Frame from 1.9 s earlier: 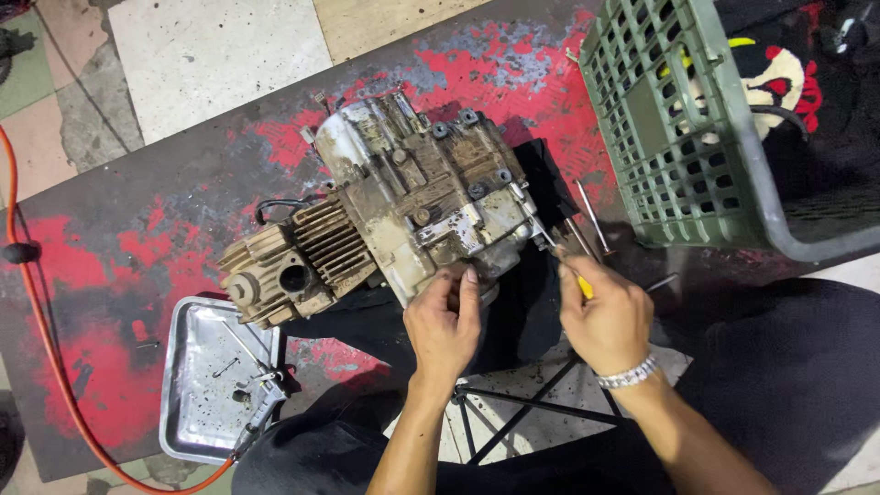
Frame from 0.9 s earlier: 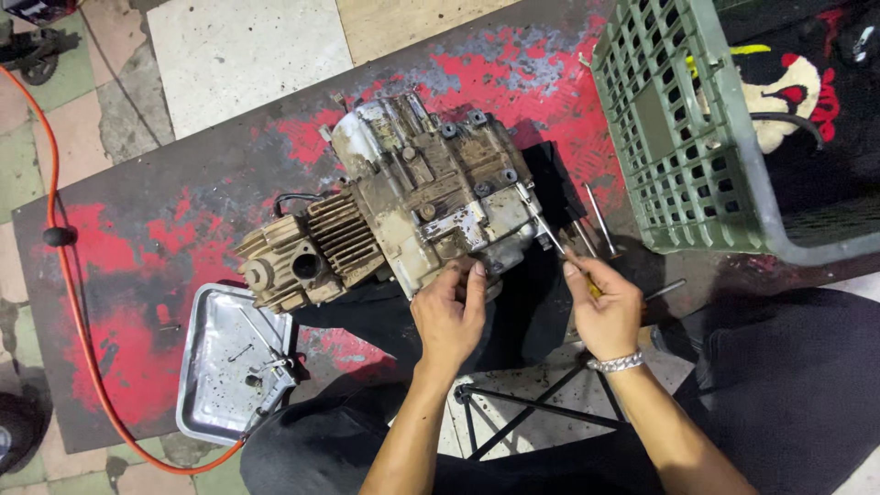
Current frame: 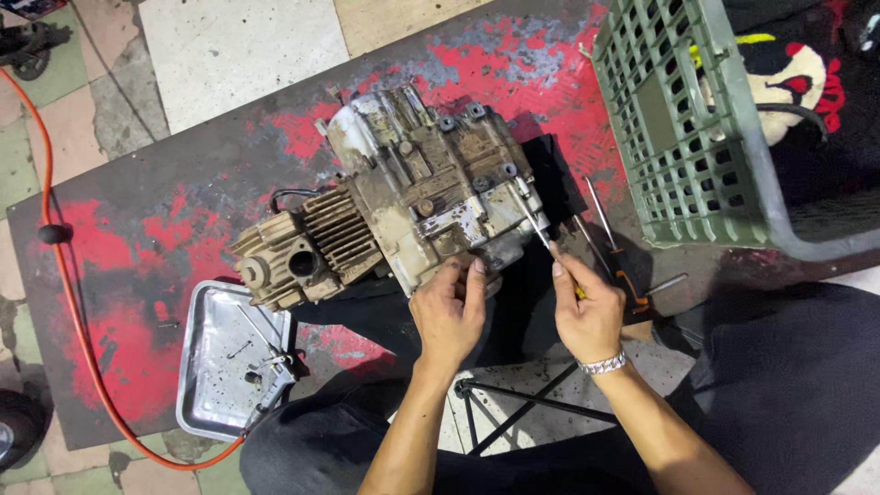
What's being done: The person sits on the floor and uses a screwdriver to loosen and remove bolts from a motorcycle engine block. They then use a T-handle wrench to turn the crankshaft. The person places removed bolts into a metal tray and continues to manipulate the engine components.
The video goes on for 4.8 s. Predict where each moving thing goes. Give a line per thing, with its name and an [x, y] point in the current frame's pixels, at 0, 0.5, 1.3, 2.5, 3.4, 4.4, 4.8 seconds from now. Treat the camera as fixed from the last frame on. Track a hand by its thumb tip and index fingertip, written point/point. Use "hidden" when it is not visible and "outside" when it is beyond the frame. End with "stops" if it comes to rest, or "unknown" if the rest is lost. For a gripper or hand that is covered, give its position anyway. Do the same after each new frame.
yellow-handled screwdriver: [549, 245] [529, 247] [554, 242] [515, 287] [536, 197] [523, 217] [556, 227]
left hand: [477, 262]/[476, 265] [478, 262]/[476, 267] [472, 258]/[469, 264] [495, 263]/[496, 277] [531, 194]/[553, 199] [519, 206]/[540, 222] [530, 211]/[549, 232]
right hand: [558, 264]/[559, 246] [539, 271]/[536, 256] [569, 271]/[560, 239] [532, 314]/[522, 285] [579, 192]/[563, 183] [554, 230]/[547, 219] [598, 257]/[572, 225]

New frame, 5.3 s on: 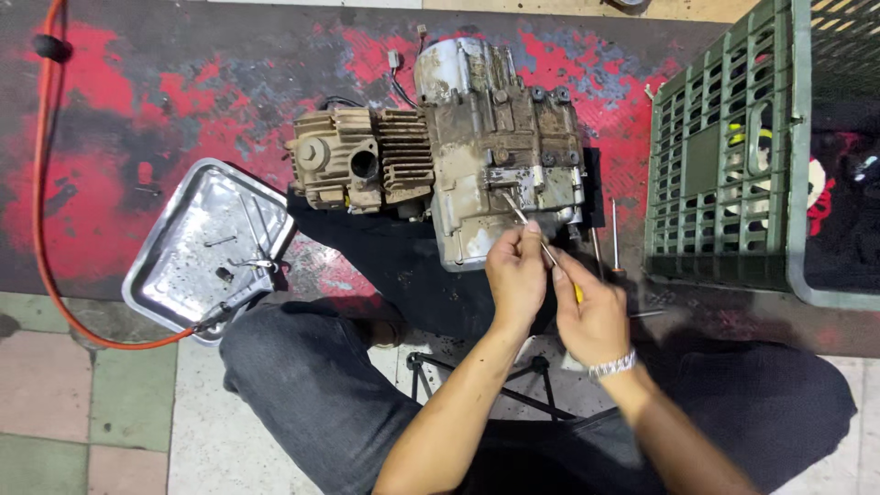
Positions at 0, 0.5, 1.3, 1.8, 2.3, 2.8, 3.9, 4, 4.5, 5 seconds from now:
yellow-handled screwdriver: [546, 250] [533, 260] [501, 245] [520, 258] [482, 294] [395, 319] [532, 319] [534, 322] [550, 332] [537, 352]
air blow gun with orange hose: [256, 287] [256, 287] [256, 287] [256, 287] [256, 287] [244, 278] [461, 344] [470, 349] [488, 389] [447, 413]
left hand: [534, 224]/[544, 245] [527, 229]/[526, 253] [504, 228]/[503, 246] [515, 229]/[510, 250] [465, 254]/[467, 261] [263, 252]/[250, 229] [461, 320]/[451, 286] [470, 321]/[458, 290] [492, 364]/[473, 333] [438, 409]/[448, 364]
right hand: [560, 273]/[556, 252] [538, 287]/[527, 266] [511, 291]/[503, 268] [513, 295]/[509, 275] [484, 312]/[480, 295] [409, 339]/[419, 359] [531, 324]/[516, 344] [533, 327]/[519, 346] [546, 336]/[534, 351] [526, 352]/[518, 351]

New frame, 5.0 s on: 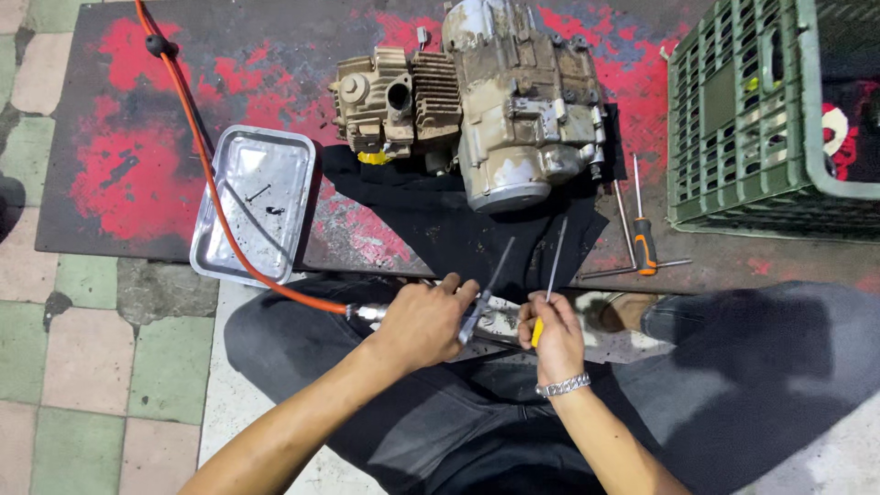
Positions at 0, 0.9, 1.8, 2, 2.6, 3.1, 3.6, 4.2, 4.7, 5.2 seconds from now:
yellow-handled screwdriver: [550, 289] [372, 217] [365, 177] [365, 186] stops
air blow gun with orange hose: [465, 319] [259, 212] [227, 224] [234, 211] [225, 197] [229, 239] stops
T-handle wrench: [626, 227] [626, 227] [626, 227] [626, 227] [613, 190] [564, 287] [542, 284] stops
rectangular metal tray: [253, 205] [253, 205] [280, 196] [289, 191] stops
left hand: [456, 333]/[466, 290] [259, 211]/[259, 187] [239, 230]/[221, 207] [248, 230]/[223, 190] [237, 191]/[196, 144] [522, 288]/[518, 279] [539, 250]/[535, 262] [543, 247]/[537, 258] [635, 392]/[600, 401] [607, 397]/[572, 403]
right hand: [540, 298]/[532, 298] [380, 248]/[378, 239] [383, 208]/[383, 194] [390, 229]/[396, 208] [613, 206]/[623, 199] [569, 334]/[555, 335] [552, 327]/[530, 328] [560, 322]/[535, 327] [555, 335]/[533, 311] [548, 317]/[541, 317]

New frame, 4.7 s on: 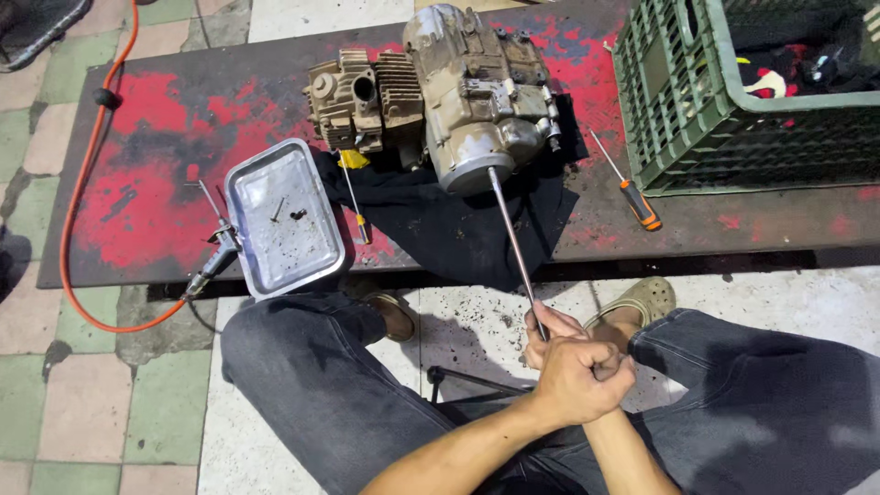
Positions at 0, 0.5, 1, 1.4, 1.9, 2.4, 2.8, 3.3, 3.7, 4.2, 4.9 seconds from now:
left hand: [631, 361]/[598, 377] [603, 369]/[569, 381] [525, 337]/[514, 358] [540, 275]/[538, 300] [536, 281]/[537, 303] [602, 351]/[587, 329] [648, 353]/[623, 353] [552, 363]/[547, 379] [483, 347]/[488, 347] [545, 333]/[562, 341] [543, 280]/[540, 297]
right hand: [549, 326]/[525, 306] [537, 303]/[532, 307] [522, 295]/[524, 311] [570, 343]/[582, 351] [529, 346]/[522, 329] [535, 338]/[515, 337] [499, 347]/[500, 337] [534, 360]/[518, 308] [546, 362]/[549, 329] [555, 349]/[538, 340] [555, 353]/[576, 326]

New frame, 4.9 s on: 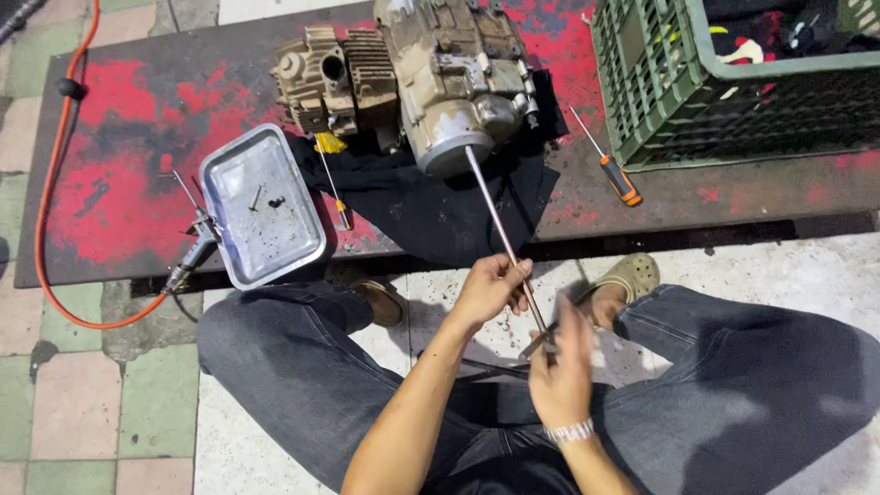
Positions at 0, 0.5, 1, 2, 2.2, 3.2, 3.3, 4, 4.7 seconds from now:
left hand: [528, 261]/[527, 279] [528, 259]/[529, 278] [525, 253]/[529, 272] [516, 240]/[524, 256] [515, 239]/[523, 254] [516, 236]/[529, 237] [520, 232]/[518, 239] [504, 231]/[504, 229] [499, 223]/[490, 231]
right hand: [542, 334]/[563, 306] [550, 323]/[559, 301] [541, 357]/[534, 321] [541, 332]/[532, 307] [575, 350]/[579, 320] [546, 345]/[529, 316] [544, 349]/[523, 321] [518, 288]/[516, 291] [500, 283]/[505, 284]

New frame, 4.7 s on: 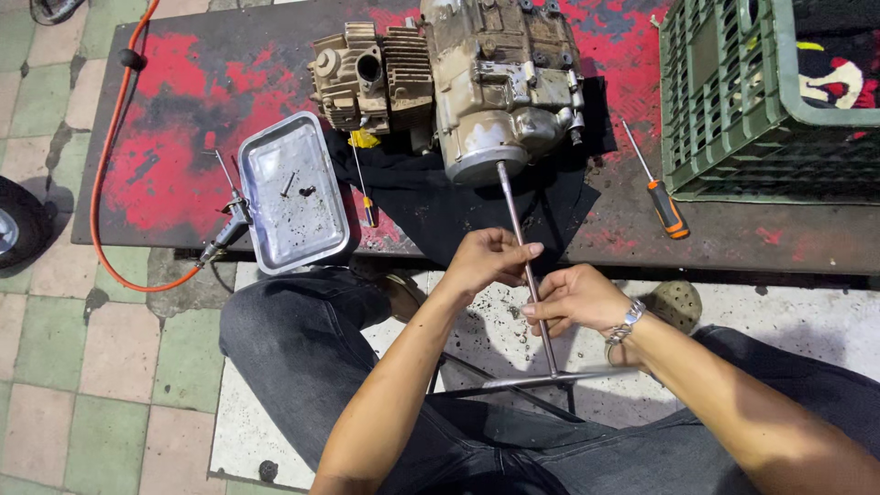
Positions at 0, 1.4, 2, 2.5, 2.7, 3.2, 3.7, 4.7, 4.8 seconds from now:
T-handle wrench: [528, 272] [500, 319] [498, 276] [494, 277] [491, 277] [516, 286] [535, 279] stops
left hand: [535, 246]/[524, 252] [365, 207]/[373, 207] [487, 229]/[494, 237] [490, 226]/[486, 232] [488, 228]/[487, 234] [513, 234]/[514, 243] [528, 225]/[529, 238] [644, 353]/[623, 360] [642, 356]/[622, 365]
right hand: [528, 307]/[534, 307] [513, 344]/[509, 346] [501, 302]/[493, 296] [499, 310]/[484, 298] [494, 317]/[480, 322] [523, 324]/[500, 319] [554, 318]/[531, 315] [554, 310]/[534, 335] [554, 312]/[540, 341]

